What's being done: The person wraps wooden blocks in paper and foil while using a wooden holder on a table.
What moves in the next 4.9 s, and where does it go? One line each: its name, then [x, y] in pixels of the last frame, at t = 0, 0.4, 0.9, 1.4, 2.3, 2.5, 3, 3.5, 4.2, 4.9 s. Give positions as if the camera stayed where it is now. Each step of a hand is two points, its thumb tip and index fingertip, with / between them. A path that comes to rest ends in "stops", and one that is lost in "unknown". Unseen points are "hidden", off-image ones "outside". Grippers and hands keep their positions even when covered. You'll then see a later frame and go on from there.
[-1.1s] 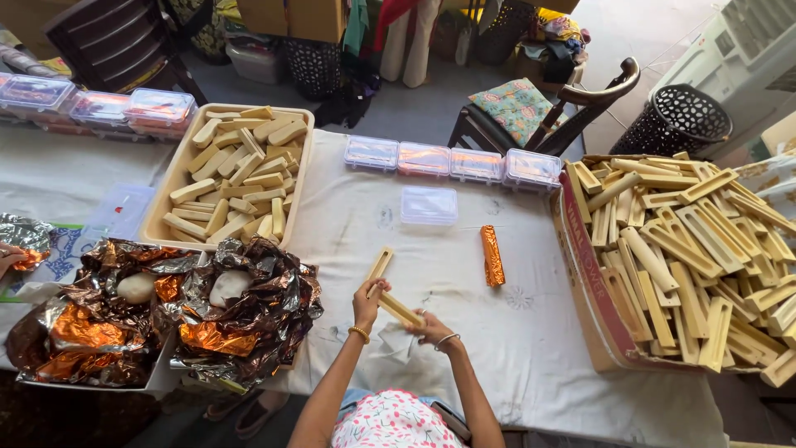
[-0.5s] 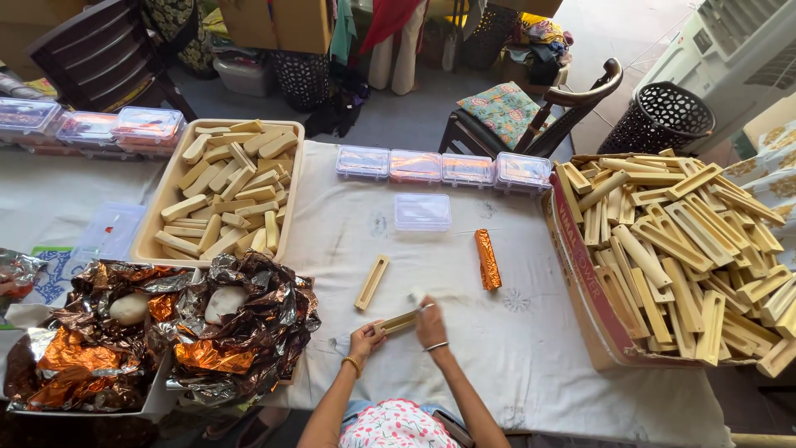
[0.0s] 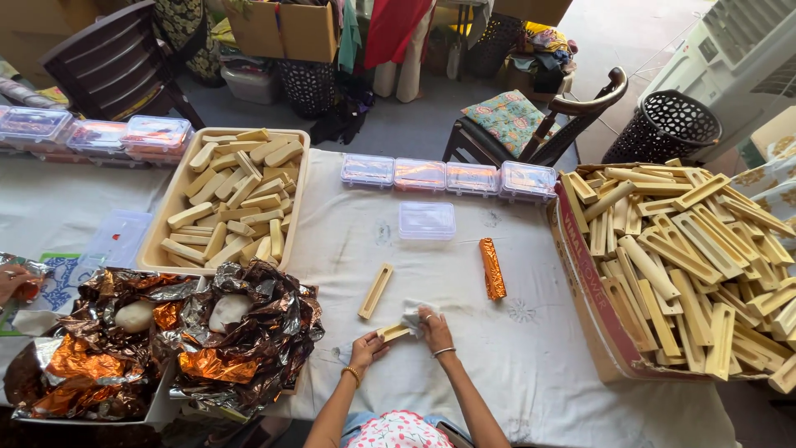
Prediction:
grooved wooden holder: [398, 330] [409, 327] [397, 332] [394, 333] [398, 332] [402, 335] [396, 332] [397, 333] [413, 333] [415, 336]
small white cloth: [415, 317] [378, 328] [410, 324] [406, 327] [415, 323] [383, 333] [411, 326] [407, 329] [388, 336] [386, 337]
left hand: [385, 332]/[387, 327] [380, 329]/[382, 329] [386, 340]/[385, 324] [387, 341]/[384, 326] [384, 334]/[382, 328] [369, 326]/[380, 328] [372, 326]/[385, 329] [385, 338]/[384, 324] [379, 329]/[386, 327] [370, 325]/[380, 327]
right hand: [418, 324]/[415, 311] [383, 330]/[378, 323] [418, 328]/[409, 318] [415, 328]/[407, 321] [423, 326]/[416, 319] [402, 334]/[392, 325] [417, 331]/[410, 322] [419, 328]/[408, 320] [403, 339]/[384, 325] [391, 347]/[378, 338]

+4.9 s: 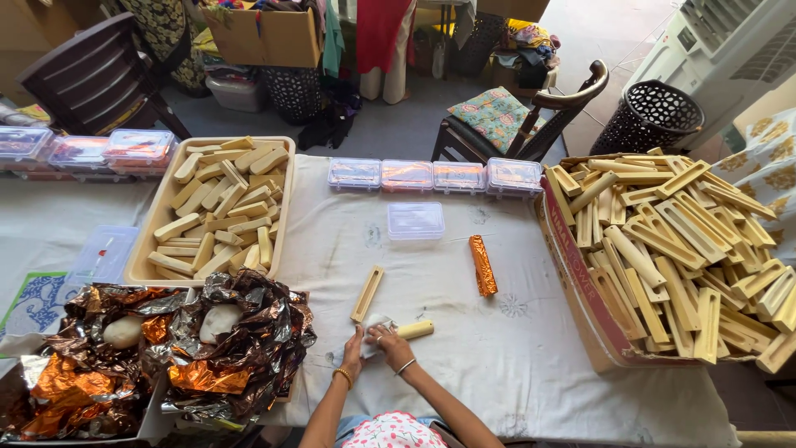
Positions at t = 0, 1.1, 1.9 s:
small white cloth: [377, 335] [413, 330] [404, 322]
left hand: [361, 323]/[371, 325] [386, 331]/[377, 319] [396, 329]/[398, 325]
right hand: [382, 345]/[369, 336] [424, 338]/[414, 319] [408, 335]/[405, 315]

